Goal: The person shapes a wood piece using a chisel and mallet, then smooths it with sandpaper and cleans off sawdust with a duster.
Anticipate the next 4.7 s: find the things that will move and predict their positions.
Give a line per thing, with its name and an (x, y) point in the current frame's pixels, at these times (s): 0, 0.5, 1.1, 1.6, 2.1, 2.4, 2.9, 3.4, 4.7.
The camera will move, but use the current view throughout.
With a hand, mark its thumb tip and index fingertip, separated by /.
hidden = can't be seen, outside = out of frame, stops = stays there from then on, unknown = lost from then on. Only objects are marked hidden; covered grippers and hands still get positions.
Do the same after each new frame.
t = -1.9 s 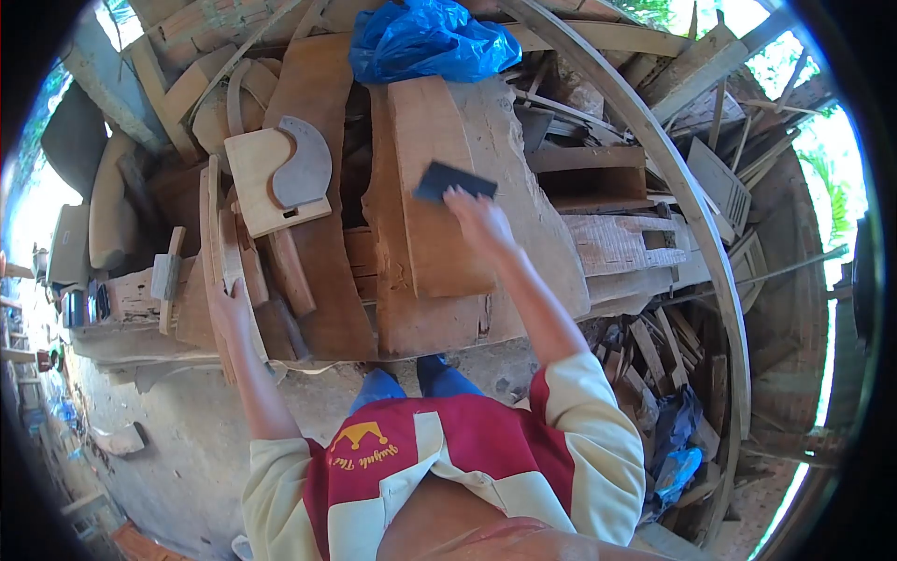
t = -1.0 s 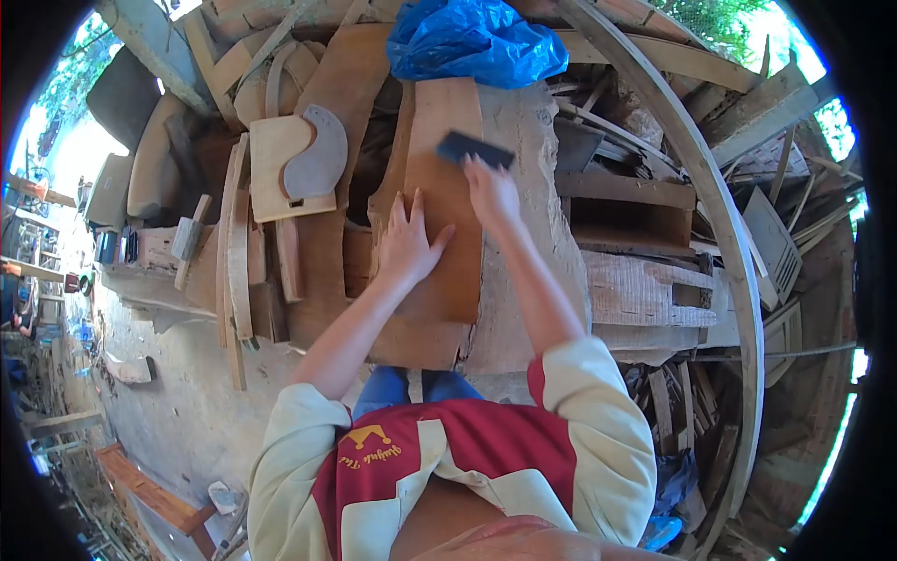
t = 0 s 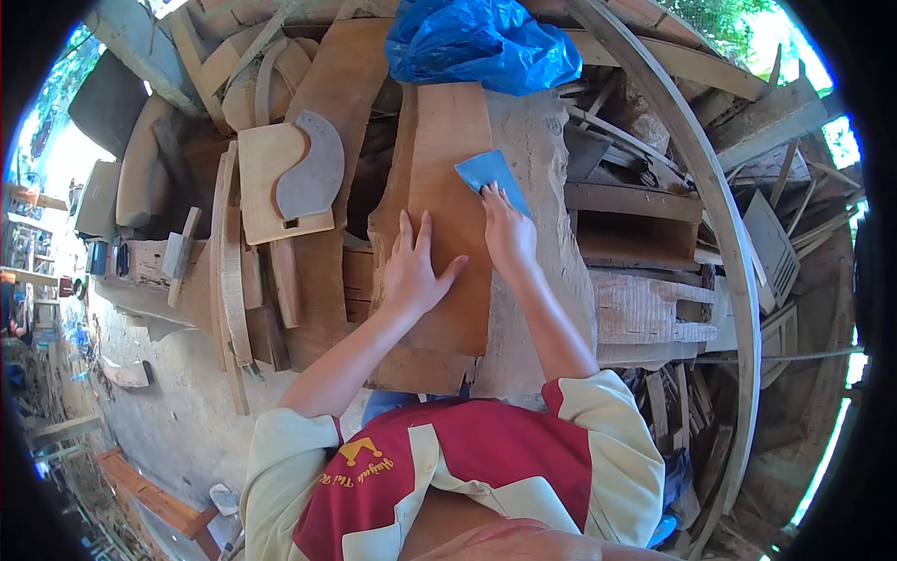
blue and black sandpaper sheet: (491, 180) (483, 95) (492, 182) (487, 101) (495, 180) (472, 113) (465, 117) (475, 123) (247, 398)
left hand: (463, 262)/(425, 213) (464, 262)/(424, 213) (466, 262)/(425, 215) (463, 261)/(425, 215) (462, 261)/(423, 216) (459, 259)/(423, 212) (460, 259)/(423, 213) (461, 260)/(422, 214) (278, 360)/(284, 350)
right hand: (488, 200)/(489, 185) (487, 112)/(486, 114) (492, 208)/(489, 194) (486, 118)/(485, 120) (488, 212)/(490, 191) (459, 128)/(460, 123) (463, 135)/(463, 132) (469, 141)/(467, 129) (324, 380)/(310, 359)

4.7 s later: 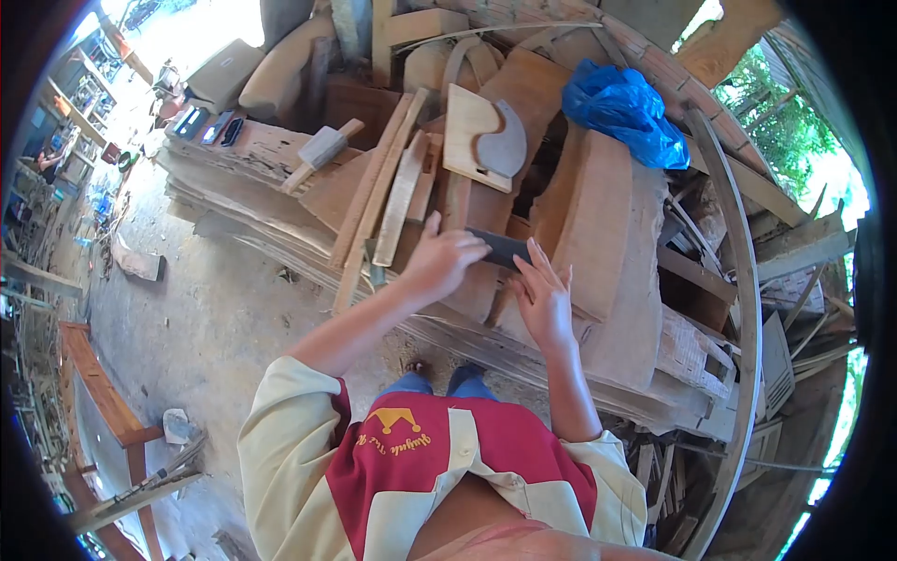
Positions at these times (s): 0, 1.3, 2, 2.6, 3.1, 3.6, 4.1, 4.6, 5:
blue and black sandpaper sheet: (499, 250) (354, 196) stops
fluffy grey duster: hidden hidden (746, 433) (732, 382) (729, 385) (738, 405) (645, 379) (647, 347) (689, 327)
left hand: (467, 258)/(480, 251) (547, 326)/(574, 275) (682, 452)/(701, 432) (722, 386)/(724, 375) (716, 373)/(719, 361) (683, 426)/(686, 407) (632, 417)/(625, 397) (622, 343)/(617, 326) (620, 323)/(617, 301)
right hand: (519, 283)/(520, 260) (586, 408)/(618, 393) (691, 480)/(701, 476) (698, 424)/(704, 424) (701, 422)/(701, 422) (709, 446)/(703, 445) (664, 413)/(664, 409) (676, 389)/(676, 386) (684, 390)/(682, 390)

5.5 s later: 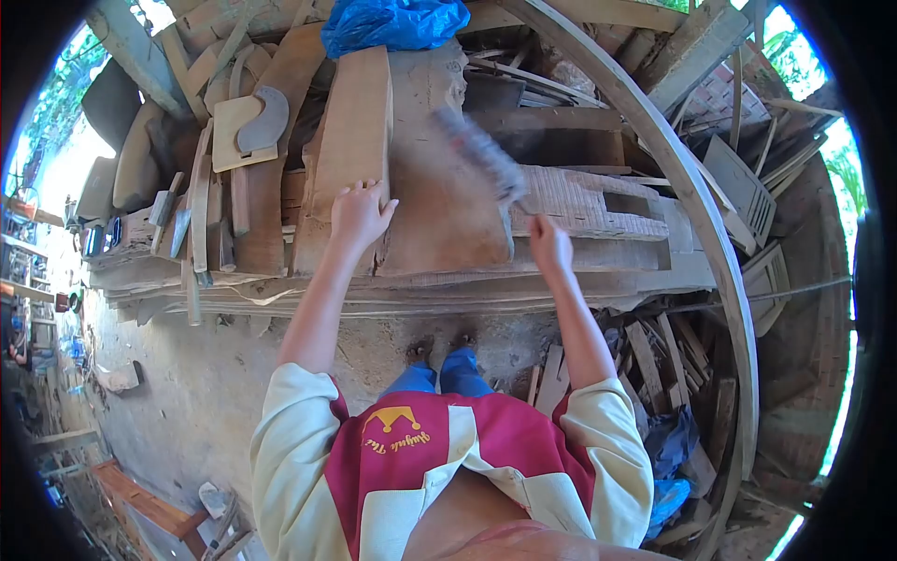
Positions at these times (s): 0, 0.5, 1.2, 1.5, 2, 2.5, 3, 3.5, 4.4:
fluffy grey duster: (481, 154) (461, 143) (460, 108) (425, 99) (418, 99) (438, 95) (446, 114) (442, 143) (466, 228)
left hand: (390, 199)/(380, 180) (396, 200)/(385, 183) (394, 189)/(378, 174) (396, 148)/(379, 121) (443, 134)/(444, 142) (469, 147)/(470, 157) (482, 161)/(482, 175) (492, 195)/(488, 209) (492, 312)/(486, 314)
right hand: (534, 217)/(537, 221) (513, 185)/(521, 193) (503, 146)/(511, 157) (473, 134)/(482, 144) (439, 156)/(441, 154) (462, 164)/(468, 149) (478, 178)/(480, 168) (488, 212)/(489, 199) (486, 307)/(485, 291)

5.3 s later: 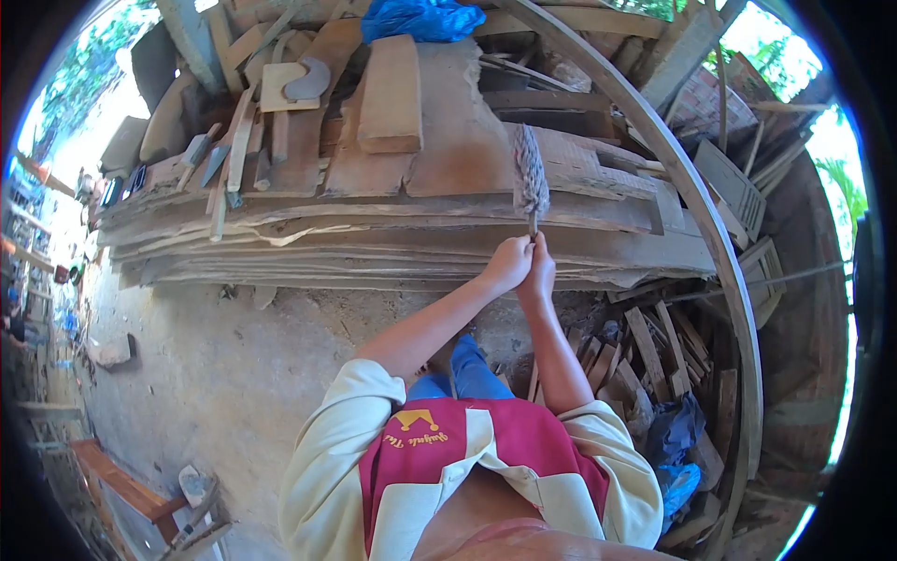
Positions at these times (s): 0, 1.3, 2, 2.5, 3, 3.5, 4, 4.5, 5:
fluffy grey duster: (530, 174) (401, 136) (395, 85) (428, 45) (428, 35) (410, 56) (538, 101) (659, 206) (653, 197)
left hand: (527, 245)/(526, 248) (480, 202)/(473, 184) (462, 122)/(450, 117) (428, 109)/(417, 99) (409, 130)/(405, 118) (415, 124)/(403, 119) (415, 122)/(402, 116) (548, 193)/(535, 168) unknown
right hand: (522, 250)/(531, 235) (477, 170)/(473, 161) (463, 94)/(459, 90) (464, 71)/(463, 70) (443, 65)/(448, 63) (450, 96)/(452, 94) (546, 157)/(549, 156) (636, 247)/(639, 247) (644, 247)/(643, 245)

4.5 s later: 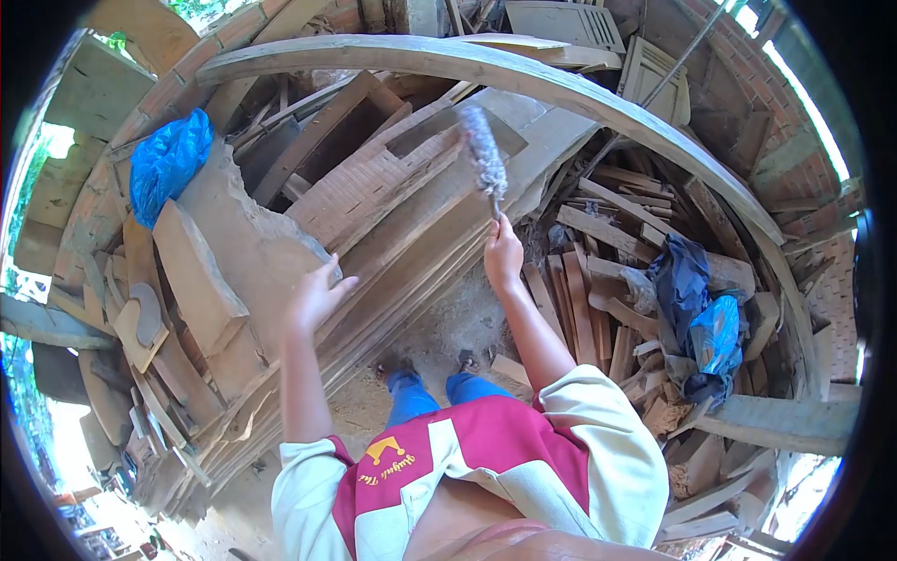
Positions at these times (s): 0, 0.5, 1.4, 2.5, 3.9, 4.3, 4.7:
fluffy grey duster: (484, 154) (472, 149) (416, 110) (388, 74) (370, 103) (461, 93) (481, 117)
right hand: (491, 223)/(497, 214) (501, 213)/(500, 207) (439, 164)/(444, 158) (415, 111)/(417, 108) (406, 144)/(412, 139) (493, 142)/(497, 140) (527, 143)/(528, 152)

